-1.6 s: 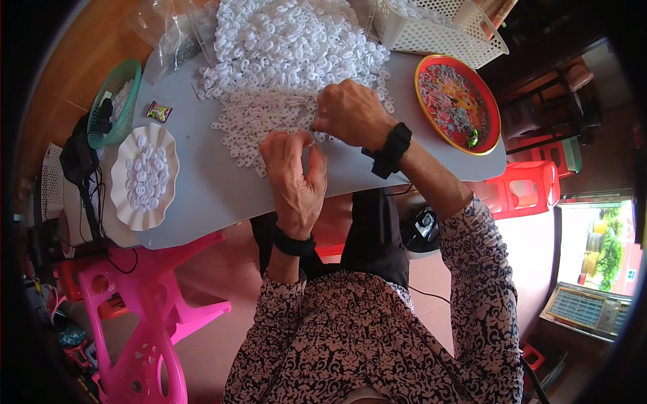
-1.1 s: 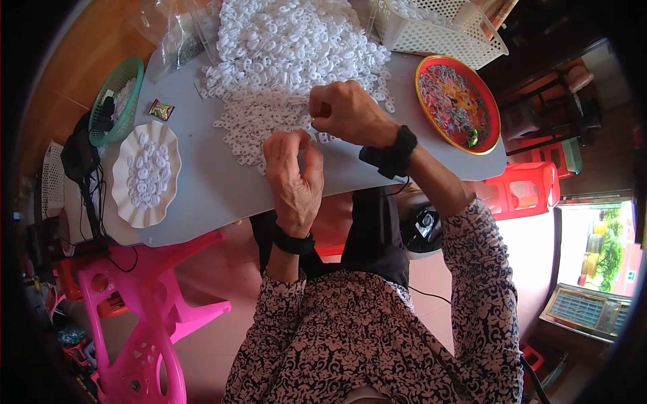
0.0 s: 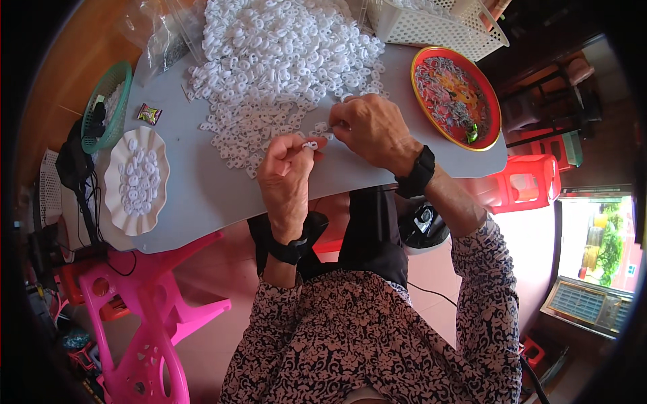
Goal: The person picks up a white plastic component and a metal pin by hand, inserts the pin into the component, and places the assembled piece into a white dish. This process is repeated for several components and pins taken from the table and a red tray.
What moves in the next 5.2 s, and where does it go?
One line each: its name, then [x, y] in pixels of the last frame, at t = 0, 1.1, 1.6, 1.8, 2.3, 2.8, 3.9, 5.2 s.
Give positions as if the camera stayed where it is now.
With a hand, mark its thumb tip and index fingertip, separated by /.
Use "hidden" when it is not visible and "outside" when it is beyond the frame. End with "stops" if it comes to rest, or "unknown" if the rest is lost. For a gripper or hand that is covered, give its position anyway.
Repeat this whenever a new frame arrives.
small white plastic plate with holes: [310, 145] [319, 148] [327, 139] [327, 139] [330, 139] [336, 152] [332, 148] hidden
left hand: [306, 147]/[305, 140] [316, 150]/[316, 144] [324, 144]/[323, 140] [324, 142]/[324, 138] [328, 140]/[327, 143] [332, 150]/[332, 151] [331, 153]/[329, 153] [301, 148]/[298, 133]
right hand: [341, 126]/[343, 127] [340, 136]/[331, 131] [340, 138]/[335, 121] [341, 130]/[335, 115] [340, 129]/[335, 116] [343, 140]/[339, 141] [338, 141]/[337, 143] [334, 135]/[331, 136]

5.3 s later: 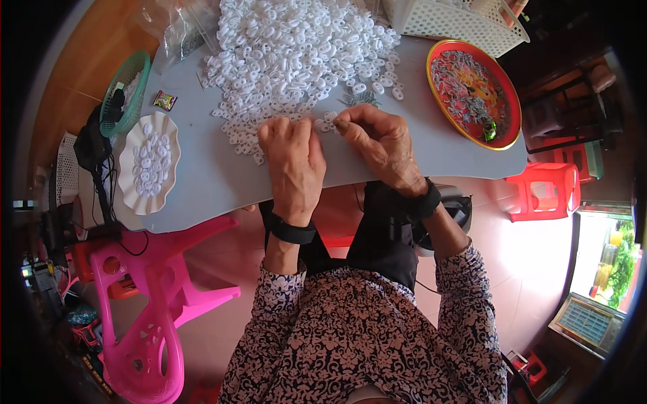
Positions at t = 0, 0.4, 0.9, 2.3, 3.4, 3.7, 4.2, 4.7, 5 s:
small white plastic plate with holes: hidden [348, 125] [347, 126] [333, 146] [335, 147] [330, 140] hidden hidden hidden
white oval plastic shell: hidden [332, 128] [331, 128] [331, 134] [334, 145] [329, 139] hidden hidden hidden
left hand: [310, 135]/[309, 120] [325, 134]/[326, 119] [324, 131]/[320, 118] [324, 135]/[325, 135] [323, 139]/[323, 151] [317, 135]/[323, 150] [322, 136]/[324, 154] [324, 140]/[317, 158] [323, 141]/[317, 159]
right hand: [344, 127]/[342, 126] [360, 117]/[347, 119] [357, 118]/[348, 121] [340, 148]/[331, 129] [328, 158]/[335, 138] [330, 149]/[333, 142] outside/[448, 2] [373, 78]/[373, 78] [373, 76]/[376, 78]

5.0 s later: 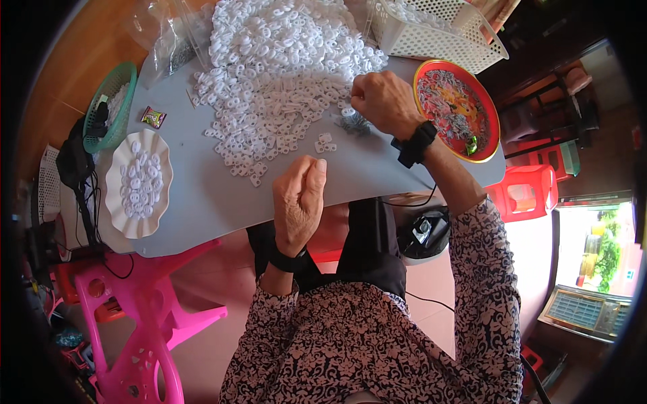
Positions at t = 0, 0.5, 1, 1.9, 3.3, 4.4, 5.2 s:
small white plastic plate with holes: hidden hidden hidden hidden [309, 156] [309, 164] [288, 174]
left hand: [318, 162]/[312, 179] [320, 161]/[319, 180] [323, 165]/[319, 176] [325, 165]/[321, 175] [301, 156]/[304, 149] [306, 169]/[307, 160] [285, 175]/[287, 169]
right hand: [361, 96]/[363, 98] [342, 119]/[344, 119] [326, 113]/[324, 107] [317, 113]/[319, 110] [321, 148]/[315, 150] [318, 164]/[315, 161] [324, 151]/[326, 150]

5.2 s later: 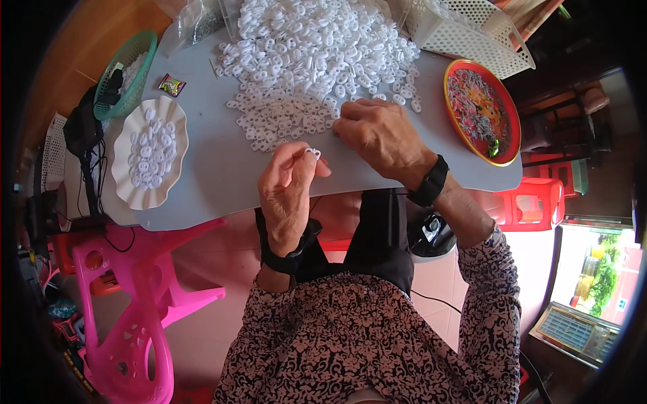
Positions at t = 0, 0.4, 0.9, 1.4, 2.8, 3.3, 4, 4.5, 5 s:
small white plastic plate with holes: [313, 154] [317, 154] [344, 151] [345, 149] [344, 152] hidden hidden hidden hidden
left hand: [310, 155]/[313, 149] [316, 156]/[317, 152] [342, 152]/[343, 151] [344, 151]/[345, 153] [345, 154]/[346, 154] [338, 149]/[338, 142] [351, 147]/[351, 136] [342, 135]/[343, 125] [347, 124]/[348, 104]
right hand: [351, 135]/[353, 135] [348, 133]/[344, 126] [359, 141]/[350, 136] [355, 142]/[350, 128] [355, 142]/[351, 150] [385, 122]/[376, 128] [373, 87]/[373, 89] [362, 97]/[359, 99] [384, 118]/[376, 117]

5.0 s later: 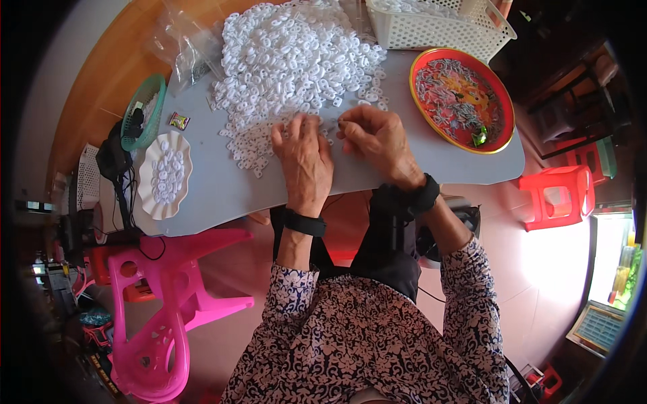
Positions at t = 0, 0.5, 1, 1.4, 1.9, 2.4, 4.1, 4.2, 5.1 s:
left hand: [319, 136]/[316, 118] [311, 139]/[306, 122] [327, 135]/[324, 109] [337, 136]/[335, 110] [337, 127]/[330, 115] [337, 131]/[334, 118] [293, 145]/[296, 134] stops
right hand: [347, 125]/[342, 125] [342, 137]/[340, 136] [344, 138]/[342, 137] [350, 133]/[345, 132] [357, 127]/[353, 130] [359, 128]/[355, 131] [314, 142]/[308, 132] [315, 141]/[310, 132] [311, 156]/[313, 138]

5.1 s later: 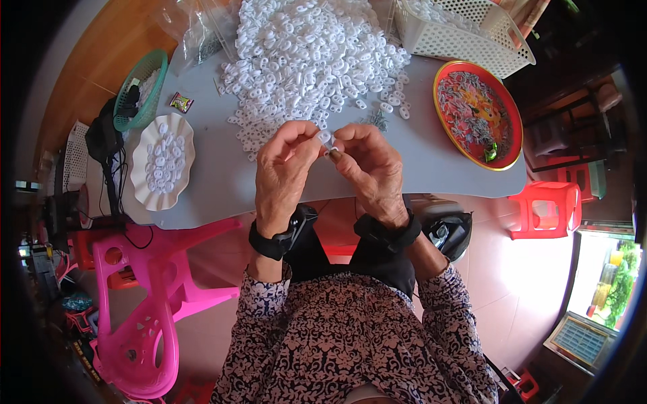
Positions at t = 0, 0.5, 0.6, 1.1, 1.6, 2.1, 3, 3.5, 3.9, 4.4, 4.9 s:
small white plastic plate with holes: [331, 147] [330, 149] [330, 150] [333, 149] [334, 154] [339, 159] [342, 158] hidden hidden hidden hidden
white oval plastic shell: [325, 137] [325, 138] [325, 139] [331, 140] [333, 152] [339, 158] [342, 158] hidden hidden hidden hidden
left hand: [318, 139]/[319, 131] [316, 135]/[319, 136] [317, 136]/[319, 139] [327, 139]/[327, 144] [322, 143]/[328, 155] [329, 147]/[332, 161] [328, 149]/[339, 163] [322, 145]/[338, 161] [328, 144]/[336, 167] [330, 151]/[340, 171] [334, 153]/[342, 175]
right hand: [334, 156]/[338, 137] [333, 157]/[338, 139] [334, 155]/[339, 138] [336, 154]/[338, 133] [330, 166]/[335, 142] [333, 172]/[340, 147] [334, 166]/[341, 152] [335, 157]/[338, 155] [440, 32]/[436, 32] [376, 83]/[372, 82] [360, 100]/[363, 100]

